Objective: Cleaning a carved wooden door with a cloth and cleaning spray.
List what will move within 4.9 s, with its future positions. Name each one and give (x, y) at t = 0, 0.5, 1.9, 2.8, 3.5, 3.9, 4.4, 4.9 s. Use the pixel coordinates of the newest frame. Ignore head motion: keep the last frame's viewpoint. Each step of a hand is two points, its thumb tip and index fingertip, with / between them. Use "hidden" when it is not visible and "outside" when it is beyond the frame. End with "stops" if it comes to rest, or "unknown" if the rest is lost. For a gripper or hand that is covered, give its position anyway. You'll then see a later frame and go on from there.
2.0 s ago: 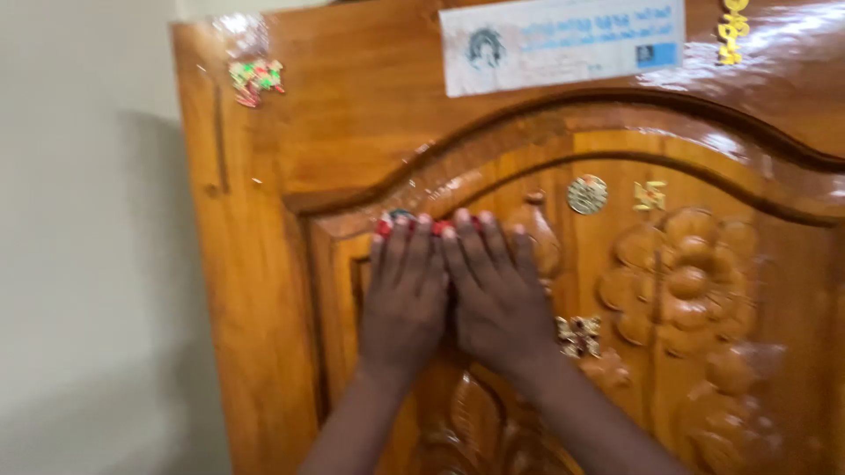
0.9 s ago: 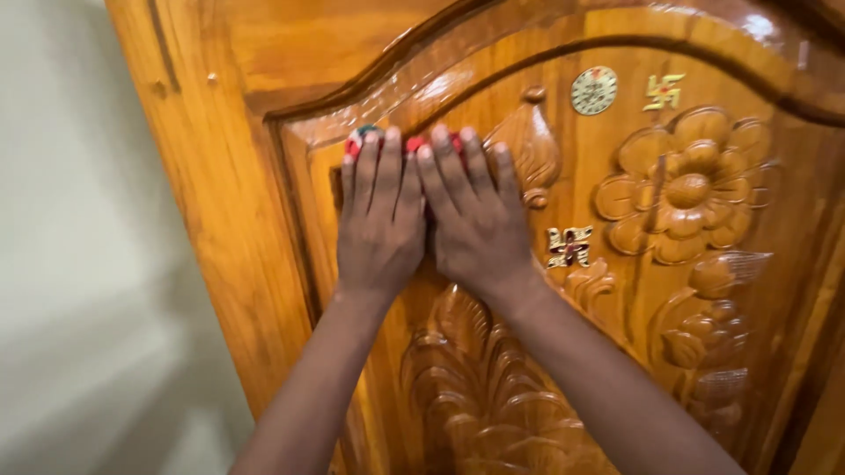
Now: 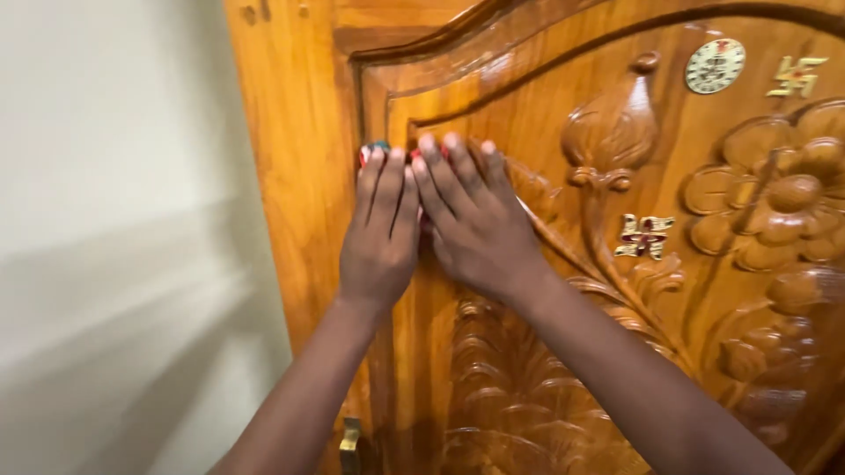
red patterned cloth: (407, 161) hidden hidden hidden (312, 170) (308, 182) (303, 198) (354, 39)
left hand: (412, 204)/(408, 165) (358, 84)/(361, 27) (300, 105)/(294, 69) (311, 51)/(294, 6) (329, 194)/(310, 157) (310, 98)/(285, 46) (339, 225)/(317, 183) (401, 77)/(385, 12)
right hand: (431, 217)/(420, 160) (397, 97)/(370, 21) (315, 118)/(306, 55) (336, 82)/(308, 13) (338, 196)/(318, 146) (317, 105)/(294, 41) (355, 229)/(326, 183) (424, 75)/(393, 10)

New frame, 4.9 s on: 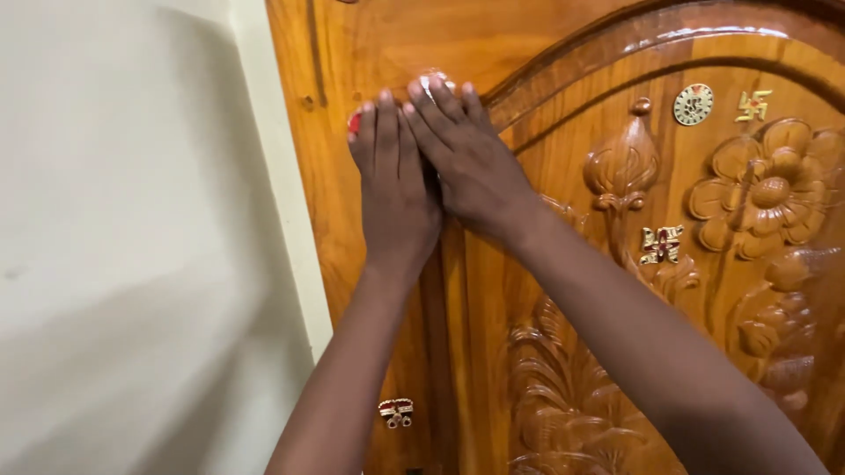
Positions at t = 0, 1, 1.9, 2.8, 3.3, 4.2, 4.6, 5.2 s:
red patterned cloth: (376, 129) (511, 265) outside hidden hidden hidden hidden hidden
left hand: (420, 155)/(403, 105) (529, 299)/(530, 268) outside unknown
right hand: (440, 151)/(409, 103) (553, 299)/(533, 263) outside unknown

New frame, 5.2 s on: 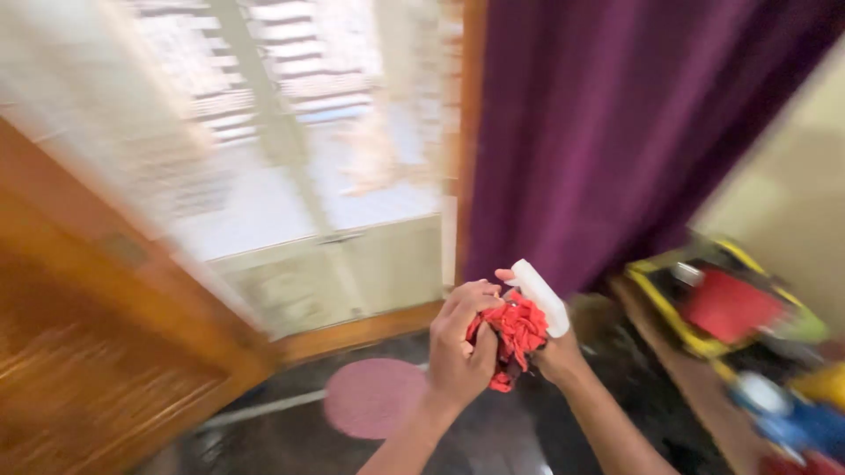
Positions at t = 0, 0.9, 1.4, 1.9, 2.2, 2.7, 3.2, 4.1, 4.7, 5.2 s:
red patterned cloth: (510, 330) outside outside outside outside outside outside outside outside outside
white spray bottle: (539, 323) outside outside outside outside outside outside outside outside outside
left hand: (483, 320)/(494, 300) outside outside outside outside outside outside outside outside outside
right hand: (500, 319)/(501, 275) outside outside outside outside outside outside outside outside outside

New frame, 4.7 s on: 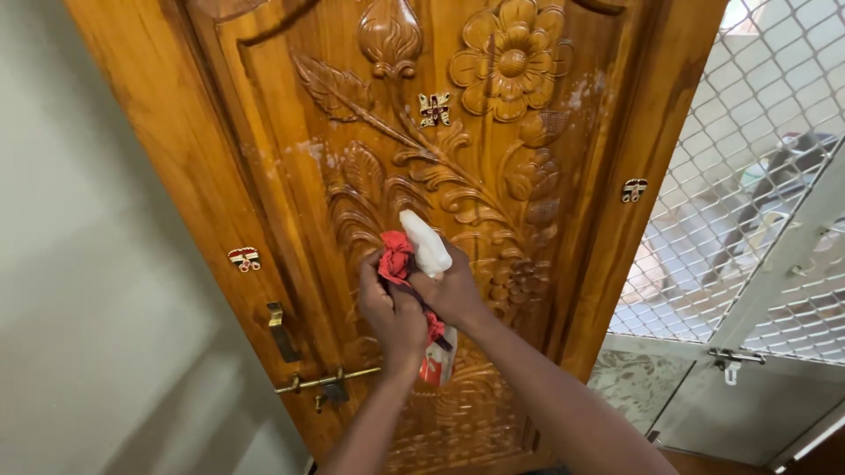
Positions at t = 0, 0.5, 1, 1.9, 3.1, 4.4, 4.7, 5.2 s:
red patterned cloth: (401, 269) (591, 305) outside outside outside outside (705, 303) (664, 183)
white spray bottle: (432, 303) (616, 347) outside outside outside hidden hidden hidden
left hand: (396, 268)/(395, 251) (582, 304)/(588, 282) outside outside outside outside (679, 337)/(680, 304) (635, 204)/(654, 173)
right hand: (412, 274)/(409, 240) (599, 310)/(602, 271) outside outside outside outside (722, 315)/(731, 294) (644, 197)/(681, 171)

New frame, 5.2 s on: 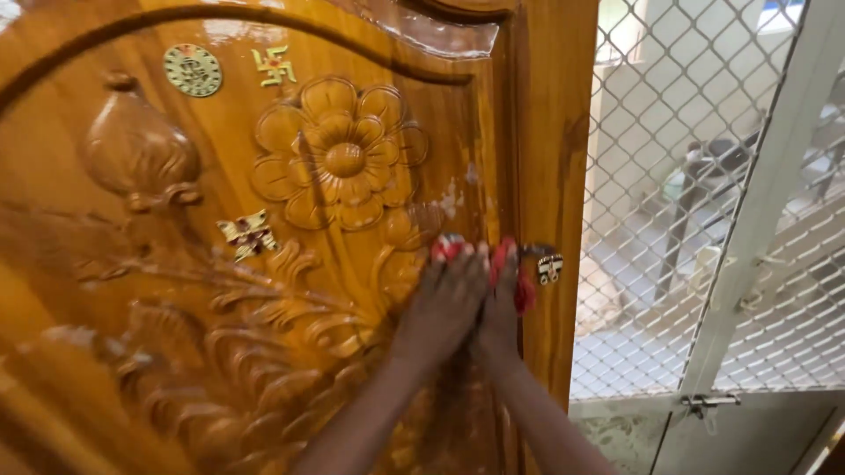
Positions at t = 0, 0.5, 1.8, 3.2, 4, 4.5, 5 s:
red patterned cloth: (488, 267) (504, 95) (483, 245) (360, 265) (302, 280) (217, 344) (144, 344)
left hand: (465, 296)/(475, 258) (470, 98)/(466, 34) (430, 284)/(456, 245) (295, 323)/(303, 286) (259, 315)/(262, 291) (136, 387)/(138, 349) (110, 378)/(102, 343)
right hand: (471, 287)/(505, 249) (467, 123)/(482, 68) (465, 276)/(453, 248) (379, 298)/(346, 291) (298, 312)/(289, 310) (253, 358)/(189, 350) (127, 365)/(110, 343)

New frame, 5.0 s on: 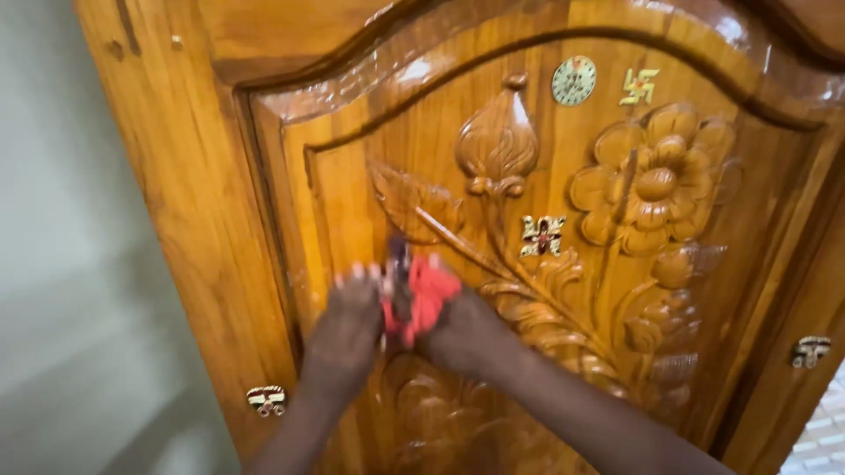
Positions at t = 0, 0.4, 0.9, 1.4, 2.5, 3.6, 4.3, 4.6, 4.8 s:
red patterned cloth: (412, 296) (390, 255) (368, 351) (370, 187) (298, 102) (269, 319) (227, 221) (251, 238) (240, 211)
left hand: (371, 316)/(379, 285) (349, 266)/(352, 237) (332, 365)/(329, 327) (316, 207)/(304, 154) (314, 200)/(279, 140) (278, 371)/(239, 332) (233, 228)/(195, 204) (232, 243)/(197, 206) (220, 227)/(193, 187)
right hand: (407, 310)/(391, 286) (379, 275)/(364, 237) (355, 372)/(351, 319) (343, 224)/(352, 189) (306, 191)/(260, 131) (263, 364)/(225, 318) (248, 243)/(208, 193) (279, 239)/(245, 220) (263, 202)/(250, 185)

